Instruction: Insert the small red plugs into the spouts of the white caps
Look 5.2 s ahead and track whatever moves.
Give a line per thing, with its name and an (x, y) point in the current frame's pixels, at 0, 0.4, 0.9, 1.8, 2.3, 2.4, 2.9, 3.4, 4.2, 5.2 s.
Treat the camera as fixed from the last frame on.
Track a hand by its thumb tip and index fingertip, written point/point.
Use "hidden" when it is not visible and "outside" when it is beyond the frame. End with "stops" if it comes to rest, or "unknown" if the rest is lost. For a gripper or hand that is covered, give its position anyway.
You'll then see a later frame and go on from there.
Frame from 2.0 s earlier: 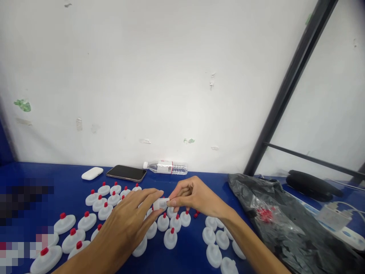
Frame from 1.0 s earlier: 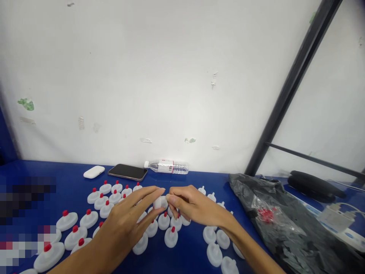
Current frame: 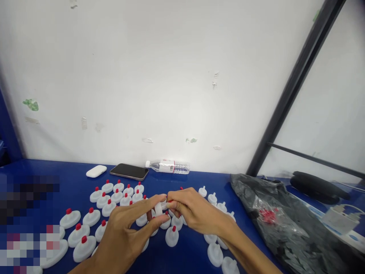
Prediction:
white spouted cap: (160, 209) (162, 214) (177, 188) (196, 199) stops
white spouted cap: (202, 192) (202, 192) (202, 191) (202, 191) (168, 212) (166, 209) (165, 209) (165, 208) (164, 202) (163, 207)
small red plug: hidden hidden hidden hidden hidden hidden hidden (184, 188) (173, 195) hidden
left hand: (165, 213)/(168, 196) (162, 218)/(170, 202) (160, 210)/(165, 189) (156, 215)/(171, 211) (165, 217)/(172, 200) (164, 215)/(171, 199) (162, 214)/(171, 200) (162, 213)/(171, 200) (160, 211)/(165, 193) (158, 213)/(166, 194)
right hand: (173, 204)/(180, 214) (166, 207)/(177, 218) (182, 183)/(199, 193) (204, 181)/(207, 188) (169, 197)/(182, 212) (173, 189)/(181, 207) (187, 202)/(187, 200) (184, 187)/(185, 190) (169, 203)/(171, 196) (169, 202)/(180, 213)

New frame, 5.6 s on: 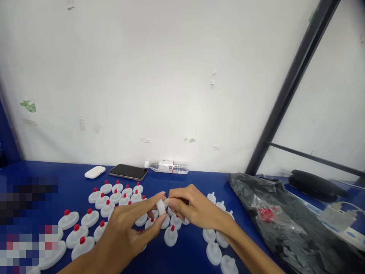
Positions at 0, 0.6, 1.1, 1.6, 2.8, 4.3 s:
white spouted cap: (161, 206) (187, 198) (185, 204) (185, 204) (185, 204) hidden
white spouted cap: (212, 198) hidden hidden (211, 198) (163, 211) (163, 207)
left hand: (159, 213)/(166, 194) (156, 211)/(166, 197) (157, 212)/(167, 202) (157, 213)/(168, 204) (160, 218)/(169, 199) (161, 214)/(165, 200)
right hand: (166, 203)/(179, 213) (186, 190)/(203, 200) (191, 182)/(198, 190) (214, 192)/(213, 190) (204, 207)/(201, 205) (173, 206)/(171, 201)

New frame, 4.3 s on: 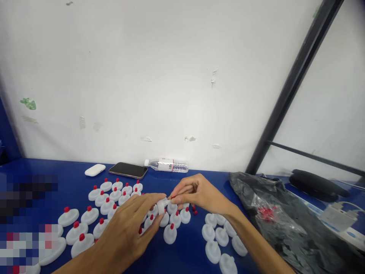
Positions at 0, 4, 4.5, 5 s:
white spouted cap: (162, 205) (172, 189) (169, 189) (169, 189)
small red plug: (170, 198) (175, 183) (171, 184) (171, 184)
right hand: (172, 204)/(171, 199) (174, 184)/(176, 187) (197, 174)/(197, 177) (194, 191)/(195, 191)

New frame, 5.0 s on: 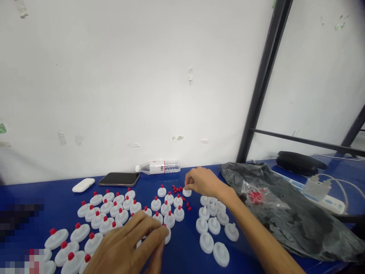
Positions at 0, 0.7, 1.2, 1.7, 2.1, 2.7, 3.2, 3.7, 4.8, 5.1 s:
white spouted cap: (205, 200) (205, 200) (177, 199) (154, 218) (154, 220) (154, 209) (152, 208) (147, 208) (179, 181) (188, 178)
left hand: (153, 230)/(168, 226) (149, 226)/(166, 219) (151, 226)/(162, 211) (151, 219)/(156, 205) (152, 221)/(161, 208) (150, 216)/(156, 198) (148, 218)/(152, 198) (146, 212)/(152, 195) (138, 221)/(154, 203) (138, 232)/(160, 225)
right hand: (185, 190)/(186, 189) (190, 185)/(192, 182) (181, 196)/(180, 198) (182, 199)/(183, 200) (193, 215)/(189, 213) (166, 209)/(166, 200) (159, 204)/(161, 210) (153, 199)/(165, 214) (180, 174)/(192, 185) (191, 172)/(194, 182)

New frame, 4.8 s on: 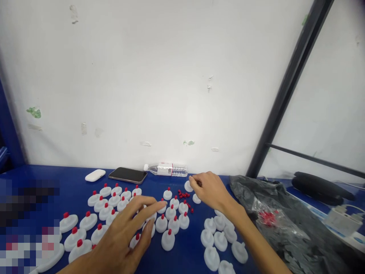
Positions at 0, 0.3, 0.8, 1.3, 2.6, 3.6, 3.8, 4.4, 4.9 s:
white spouted cap: (189, 186) (196, 184) (199, 191) stops
white spouted cap: (220, 211) (220, 211) (220, 211) (189, 212) (160, 222) (161, 216) (160, 213) (156, 218) (157, 220)
small red plug: hidden hidden hidden hidden hidden (169, 210) (168, 212) (162, 216) (162, 217)
left hand: (148, 219)/(166, 204) (147, 230)/(171, 227) (146, 235)/(170, 232) (146, 240)/(167, 239) (156, 224)/(169, 209) (158, 220)/(166, 203) (156, 219)/(164, 197) (147, 222)/(157, 204) (151, 222)/(160, 204)
right hand: (190, 178)/(202, 192) (200, 178)/(202, 189) (205, 191)/(206, 196) (192, 213)/(193, 209) (197, 215)/(195, 209) (170, 216)/(171, 209) (164, 211)/(167, 212) (167, 210)/(177, 226) (167, 211)/(175, 228)

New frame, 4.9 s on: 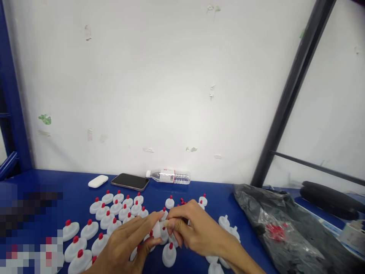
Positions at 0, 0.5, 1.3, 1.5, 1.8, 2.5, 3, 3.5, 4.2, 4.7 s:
white spouted cap: (159, 231) (202, 216) (203, 221) (204, 222) stops
white spouted cap: (211, 252) (211, 252) (211, 252) (211, 252) (211, 252) (211, 252) (175, 238) (164, 235) (162, 232) (165, 223)
small red plug: hidden hidden hidden hidden hidden hidden hidden hidden (174, 204) (172, 214)
left hand: (153, 232)/(162, 214) (156, 237)/(173, 224) (154, 239)/(174, 234) (154, 239)/(173, 234) (154, 242)/(173, 238) (154, 246)/(173, 242) (170, 262)/(175, 233) (158, 242)/(171, 223) (159, 234)/(170, 219) (154, 230)/(168, 218)
right hand: (169, 222)/(177, 240) (196, 203)/(215, 212) (193, 221)/(198, 238) (193, 222)/(203, 241) (185, 198)/(196, 215) (201, 240)/(209, 240) (178, 240)/(181, 230) (190, 211)/(190, 208) (176, 203)/(174, 205) (173, 222)/(172, 215)

